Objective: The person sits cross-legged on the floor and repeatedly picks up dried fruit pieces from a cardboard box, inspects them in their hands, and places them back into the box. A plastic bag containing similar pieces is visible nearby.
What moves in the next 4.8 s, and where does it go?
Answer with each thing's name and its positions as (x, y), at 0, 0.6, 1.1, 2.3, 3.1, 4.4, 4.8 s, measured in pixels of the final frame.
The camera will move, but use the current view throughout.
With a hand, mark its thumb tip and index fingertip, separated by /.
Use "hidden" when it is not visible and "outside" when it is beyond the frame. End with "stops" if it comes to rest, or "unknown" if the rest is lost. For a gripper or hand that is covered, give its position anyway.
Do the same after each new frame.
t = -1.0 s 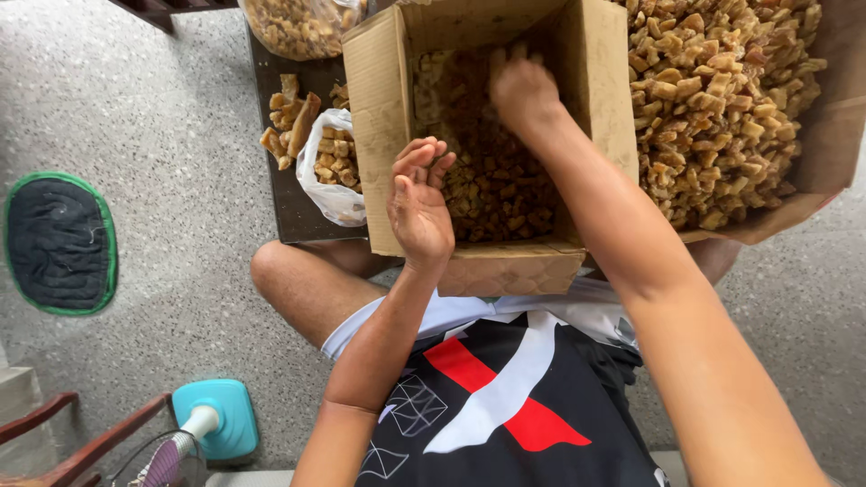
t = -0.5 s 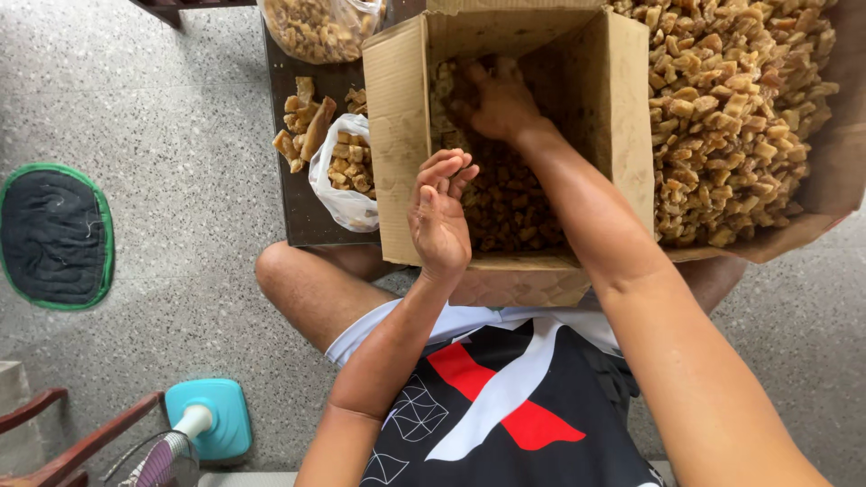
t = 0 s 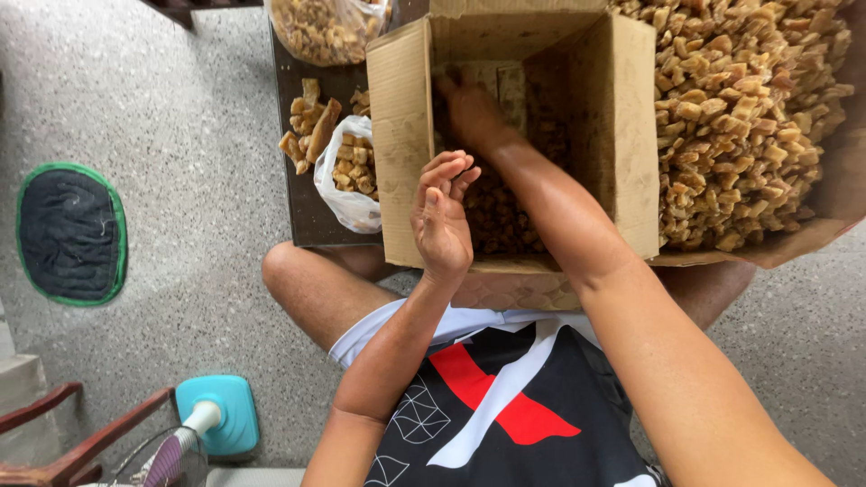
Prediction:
handful of dried fruit pieces: hidden (543, 144) (654, 162) hidden hidden hidden hidden
handful of dried fruit pieces: hidden hidden hidden hidden (546, 196) (565, 205) (552, 182)
right hand: (451, 109)/(438, 77) (564, 112)/(543, 121) (676, 134)/(667, 144) (471, 214)/(463, 205) (561, 174)/(511, 162) (583, 184)/(556, 179) (606, 137)/(545, 120)

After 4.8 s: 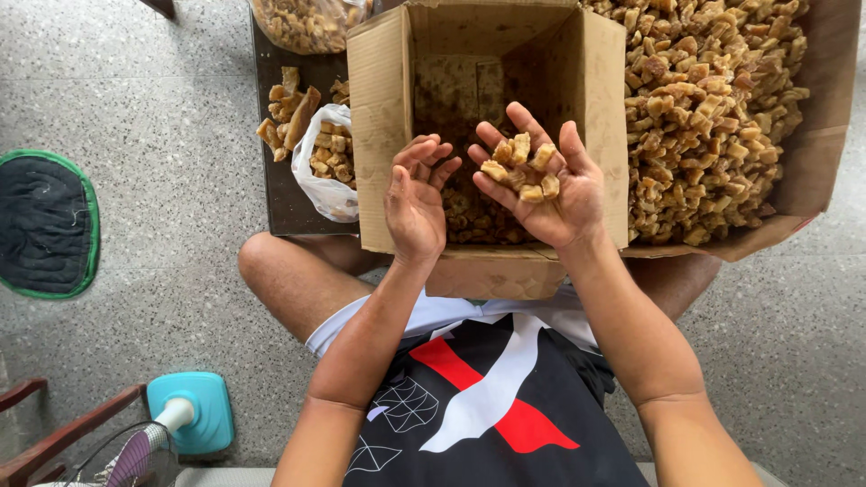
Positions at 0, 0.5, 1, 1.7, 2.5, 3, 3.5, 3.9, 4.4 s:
handful of dried fruit pieces: (522, 168) (624, 152) hidden hidden hidden hidden hidden hidden hidden
left hand: (397, 171)/(426, 146) (394, 171)/(426, 146) (427, 148)/(439, 135) (428, 62)/(444, 52) (425, 59)/(439, 53) (389, 66)/(405, 47) (389, 64)/(408, 50) (396, 66)/(417, 50) (398, 65)/(421, 48)
right hand: (574, 123)/(514, 107) (647, 106)/(619, 103) (535, 209)/(509, 194) (460, 230)/(442, 232) (456, 225)/(436, 227) (450, 194)/(433, 149) (447, 183)/(448, 170) (519, 137)/(472, 137) (458, 168)/(455, 157)

